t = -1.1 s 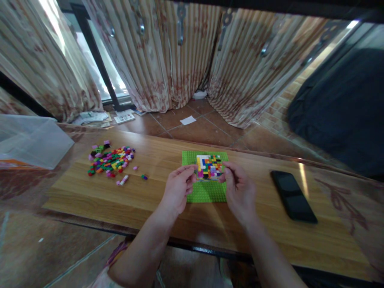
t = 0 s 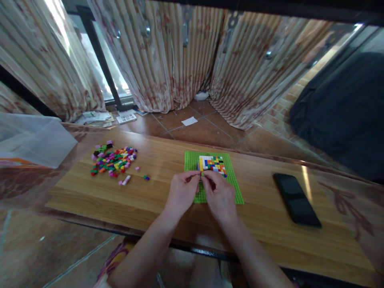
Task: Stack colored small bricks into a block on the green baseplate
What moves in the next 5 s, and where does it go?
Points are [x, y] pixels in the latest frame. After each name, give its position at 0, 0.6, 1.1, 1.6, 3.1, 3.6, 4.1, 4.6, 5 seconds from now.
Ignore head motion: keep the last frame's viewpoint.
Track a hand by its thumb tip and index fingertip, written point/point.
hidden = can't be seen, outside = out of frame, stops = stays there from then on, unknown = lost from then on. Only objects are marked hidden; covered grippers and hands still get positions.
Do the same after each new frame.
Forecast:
left hand: [198, 176]/[202, 173] [199, 177]/[207, 178] [200, 178]/[210, 181] [202, 179]/[209, 179] [199, 180]/[205, 175] [197, 178]/[202, 173] [199, 177]/[202, 172] [202, 174]/[203, 173] [197, 173]/[199, 178]
right hand: [204, 177]/[200, 175] [203, 179]/[196, 174] [204, 180]/[198, 173] [204, 180]/[199, 173] [202, 180]/[197, 172] [216, 179]/[210, 170] [215, 178]/[209, 172] [227, 168]/[225, 162] [216, 177]/[215, 172]

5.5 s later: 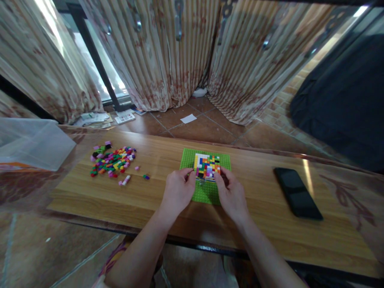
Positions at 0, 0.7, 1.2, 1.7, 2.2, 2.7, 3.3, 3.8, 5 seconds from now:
small orange brick: hidden hidden hidden hidden [193, 177] [210, 170] [205, 167] [198, 166] hidden
left hand: [195, 172]/[198, 179] [196, 166]/[195, 177] [196, 165]/[196, 175] [183, 157]/[190, 164] [174, 153]/[198, 153] [172, 153]/[192, 151] [191, 166]/[193, 166] [194, 169]/[197, 170] [193, 170]/[200, 170]
right hand: [215, 172]/[215, 167] [215, 172]/[215, 166] [215, 173]/[215, 167] [224, 170]/[224, 163] [198, 182]/[193, 176] [212, 174]/[208, 171] [207, 170]/[203, 168] [202, 165]/[197, 165] [201, 165]/[200, 167]

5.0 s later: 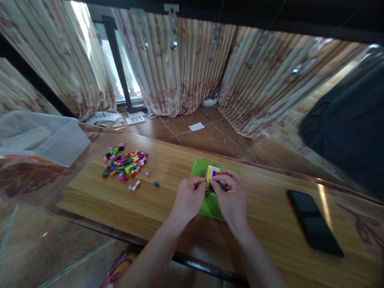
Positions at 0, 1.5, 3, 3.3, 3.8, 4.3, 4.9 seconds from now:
left hand: [205, 183]/[212, 183] [188, 162]/[206, 161] [208, 183]/[213, 180] [208, 184]/[215, 181] [208, 184]/[214, 181] [153, 172]/[156, 170] [152, 177]/[151, 180]
right hand: [213, 179]/[213, 181] [219, 185]/[215, 182] [219, 179]/[219, 174] [217, 177]/[217, 174] [216, 177]/[216, 174] [235, 182]/[233, 177] [233, 192]/[228, 188]

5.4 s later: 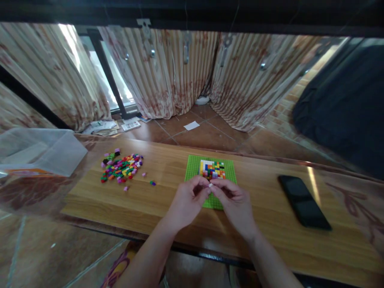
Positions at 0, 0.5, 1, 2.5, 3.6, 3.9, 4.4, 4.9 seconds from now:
small light pink brick: [211, 186] [215, 185] [216, 176] [209, 175] hidden hidden hidden hidden
small light pink brick: hidden hidden hidden hidden [201, 176] [204, 176] [207, 178] [212, 175]
left hand: [211, 189]/[211, 191] [212, 187]/[214, 191] [197, 179]/[201, 177] [198, 181]/[204, 178] [204, 179]/[204, 169] [208, 180]/[206, 167] [210, 183]/[210, 172] [197, 175]/[198, 171]
right hand: [211, 187]/[209, 185] [217, 183]/[215, 183] [217, 176]/[213, 174] [212, 174]/[210, 173] [219, 173]/[214, 172] [208, 176]/[205, 176] [209, 177]/[208, 180] [215, 174]/[214, 174]

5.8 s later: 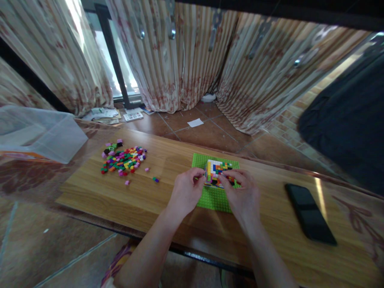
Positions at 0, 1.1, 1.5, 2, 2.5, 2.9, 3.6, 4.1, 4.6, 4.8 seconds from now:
left hand: [204, 177]/[208, 176] [207, 177]/[209, 175] [213, 180]/[216, 175] [214, 181]/[216, 171] [202, 179]/[209, 175] [204, 180]/[210, 177] [204, 181]/[212, 179] [199, 178]/[206, 177] [147, 165]/[149, 163] [146, 169]/[147, 169]
right hand: [222, 174]/[221, 175] [229, 180]/[218, 177] [218, 181]/[213, 175] [216, 180]/[213, 178] [217, 178]/[214, 177] [215, 178]/[212, 176] [216, 183]/[210, 177] [216, 185]/[211, 178] [224, 187]/[220, 180] [225, 186]/[223, 180]

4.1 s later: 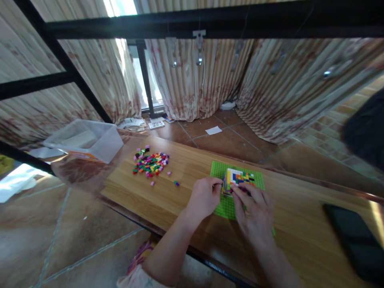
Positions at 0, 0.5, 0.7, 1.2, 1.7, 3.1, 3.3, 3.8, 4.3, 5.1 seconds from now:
small pink brick: [169, 173] hidden hidden hidden hidden [247, 187] [240, 186] [233, 183] [232, 184] hidden
left hand: [218, 185]/[225, 184] [170, 168]/[171, 166] [168, 172]/[169, 172] [178, 184]/[180, 185] [213, 183]/[212, 181] [226, 183]/[226, 182] [227, 185]/[227, 184] stops
right hand: [236, 194]/[231, 186] [244, 196]/[241, 189] [247, 196]/[244, 190] [250, 195]/[247, 190] [246, 198]/[242, 191] [252, 192]/[248, 190] [245, 190]/[241, 189] [237, 184]/[234, 184] [236, 185]/[233, 184] [235, 189]/[233, 184]

